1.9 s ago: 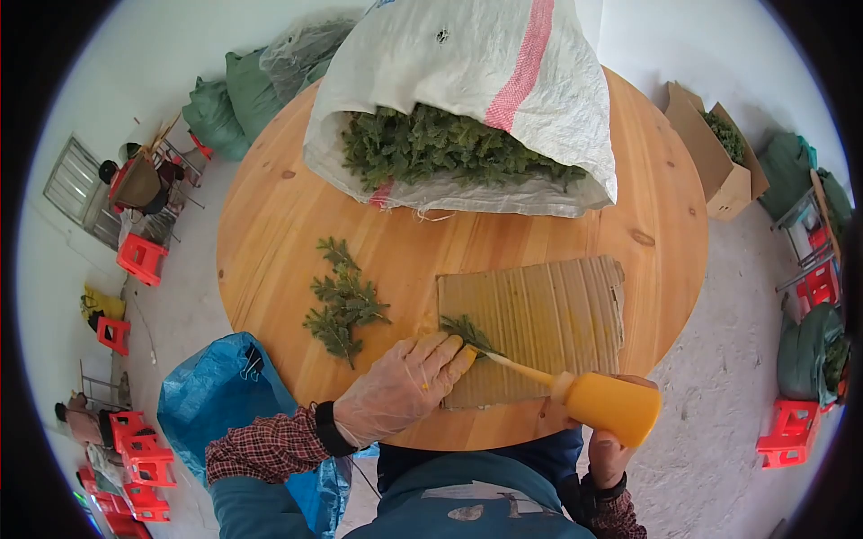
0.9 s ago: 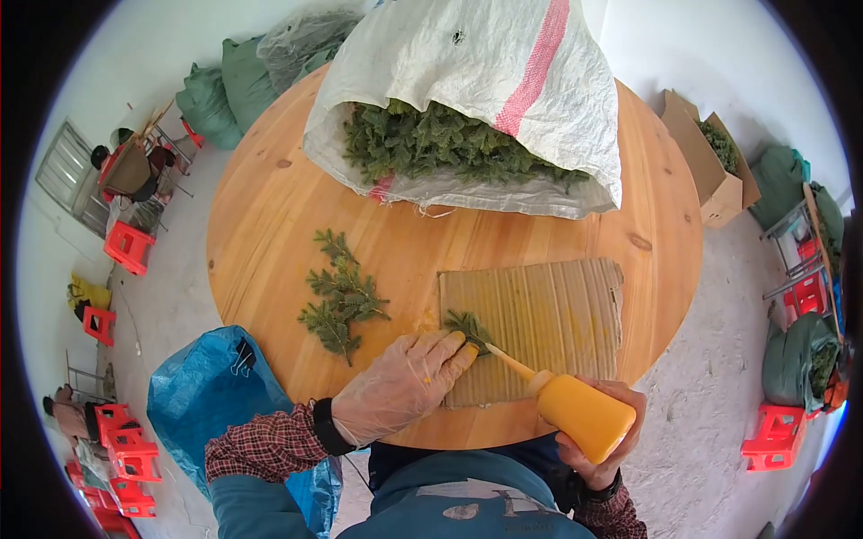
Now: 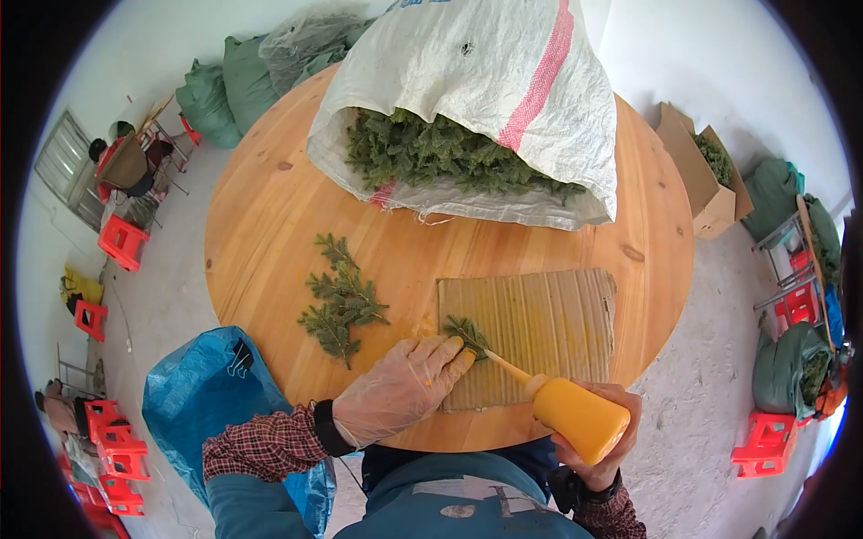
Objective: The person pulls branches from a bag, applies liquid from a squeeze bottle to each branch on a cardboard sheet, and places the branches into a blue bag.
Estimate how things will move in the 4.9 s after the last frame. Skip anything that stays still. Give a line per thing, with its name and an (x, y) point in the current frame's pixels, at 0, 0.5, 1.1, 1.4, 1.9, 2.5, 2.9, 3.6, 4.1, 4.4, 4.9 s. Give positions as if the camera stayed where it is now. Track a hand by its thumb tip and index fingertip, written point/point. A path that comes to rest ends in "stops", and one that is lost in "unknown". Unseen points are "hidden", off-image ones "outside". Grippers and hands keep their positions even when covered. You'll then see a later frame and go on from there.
orange squeeze bottle: (576, 415) (597, 425) (650, 400) (645, 361) (628, 340) (637, 345) (639, 347) (635, 355) (592, 407) (571, 415) (575, 428)
green pine sprig: (467, 334) (467, 337) (478, 347) (482, 358) (350, 310) hidden hidden hidden hidden hidden hidden
green pine sprig: hidden hidden hidden hidden hidden hidden (510, 197) (479, 343) stops
left hand: (440, 384)/(463, 353) (439, 384)/(462, 355) (452, 363)/(473, 330) (454, 366)/(477, 334) (292, 318)/(304, 280) (504, 201)/(505, 193) (498, 204)/(496, 196) (447, 382)/(465, 358) (440, 390)/(461, 363) stops
right hand: (544, 444)/(599, 389) (568, 454)/(621, 399) (653, 419)/(653, 383) (666, 374)/(645, 350) (646, 347)/(630, 326) (647, 357)/(637, 334) (654, 358)/(641, 334) (652, 372)/(633, 343) (577, 436)/(606, 385) (543, 451)/(593, 388) (535, 456)/(598, 406)

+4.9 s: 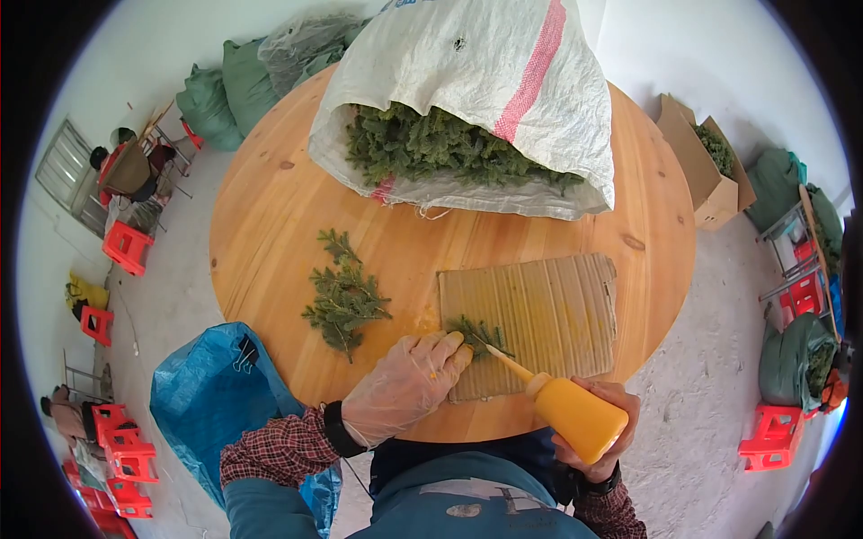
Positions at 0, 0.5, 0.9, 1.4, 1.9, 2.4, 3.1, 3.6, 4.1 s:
orange squeeze bottle: (576, 415) (570, 412) (589, 418) (609, 427) (640, 411) (630, 399) (636, 399) (639, 409) (593, 412)
green pine sprig: (479, 337) (477, 336) (478, 336) (477, 337) (457, 312) (404, 260) stops
green pine sprig: hidden hidden hidden hidden hidden hidden (415, 184) (493, 339) (487, 336)
left hand: (442, 379)/(460, 351) (443, 378)/(461, 350) (444, 377)/(463, 350) (448, 376)/(465, 348) (427, 341)/(436, 321) (369, 212)/(366, 201) (393, 197)/(392, 185) (451, 371)/(468, 336) (458, 373)/(475, 342)
right hand: (536, 444)/(599, 392) (538, 443)/(590, 387) (552, 445)/(612, 395) (574, 453)/(630, 405) (638, 433)/(652, 389) (636, 418)/(636, 379) (637, 416)/(646, 382) (638, 427)/(651, 389) (562, 437)/(615, 386)

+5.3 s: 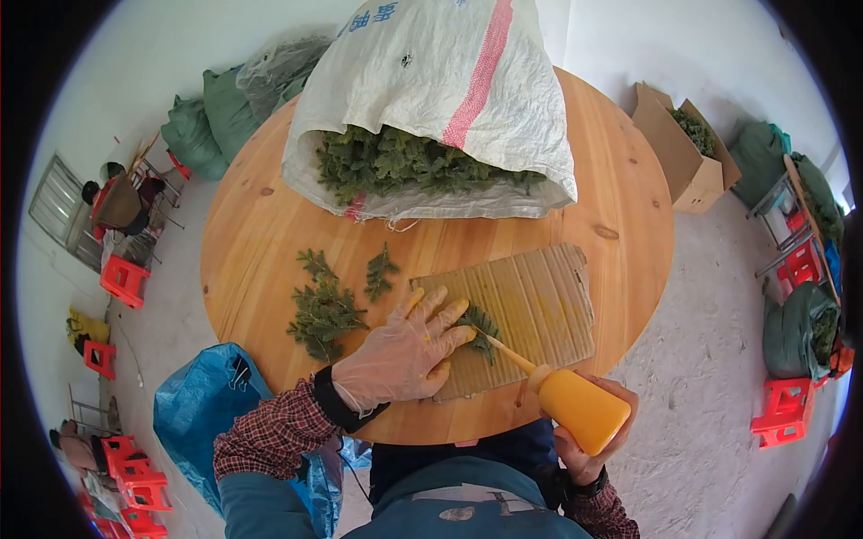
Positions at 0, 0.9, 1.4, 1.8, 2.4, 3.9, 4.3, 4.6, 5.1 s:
orange squeeze bottle: (580, 407) (563, 400) (561, 395) (571, 411) (589, 435) (536, 362) (578, 364) (578, 364) (592, 363)
green pine sprig: (379, 272) (379, 272) (379, 272) (379, 272) (379, 272) (379, 272) (343, 303) stops
green pine sprig: (479, 329) (478, 324) (478, 327) (480, 327) (484, 333) (259, 305) stops
left hand: (442, 362)/(468, 331) (445, 363)/(465, 332) (444, 363)/(465, 331) (442, 363)/(465, 333) (442, 363)/(466, 333) (325, 292)/(341, 259) (326, 289)/(337, 265) (380, 170)/(364, 165) (382, 269)/(394, 266)
right hand: (545, 433)/(602, 382) (530, 427)/(586, 374) (523, 419)/(584, 373) (537, 438)/(594, 387) (553, 455)/(613, 412) (554, 372)/(531, 347) (591, 376)/(574, 352) (594, 376)/(575, 351) (611, 379)/(588, 351)

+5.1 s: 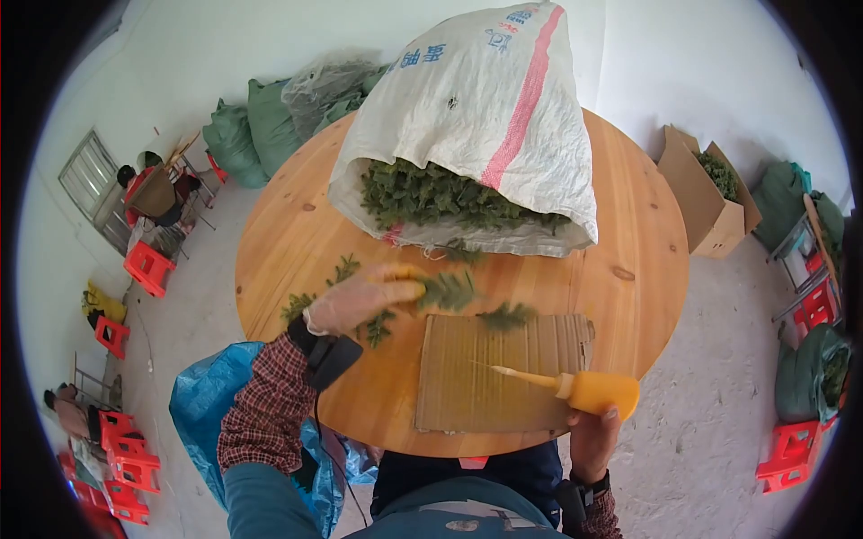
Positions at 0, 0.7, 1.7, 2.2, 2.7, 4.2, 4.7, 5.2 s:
orange squeeze bottle: (599, 392) (568, 382) (540, 371) (549, 372) (568, 377) (643, 387) (650, 392) (624, 395)
green pine sprig: (448, 290) (451, 340) (450, 337) (450, 338) (451, 338) hidden hidden hidden
green pine sprig: (506, 317) (506, 317) (506, 317) (506, 317) (506, 317) (506, 317) (498, 358) (463, 351)
left hand: (418, 290)/(428, 289) (432, 383)/(436, 353) (430, 390)/(434, 354) (430, 390)/(434, 354) (429, 388)/(435, 355) (494, 331)/(502, 309) (458, 370)/(469, 364) (431, 370)/(444, 355)
right hand: (616, 407)/(597, 381) (571, 398)/(581, 366) (525, 390)/(558, 352) (529, 390)/(568, 351) (549, 391)/(583, 358) (658, 402)/(644, 376) (664, 406)/(651, 379) (641, 405)/(624, 381)

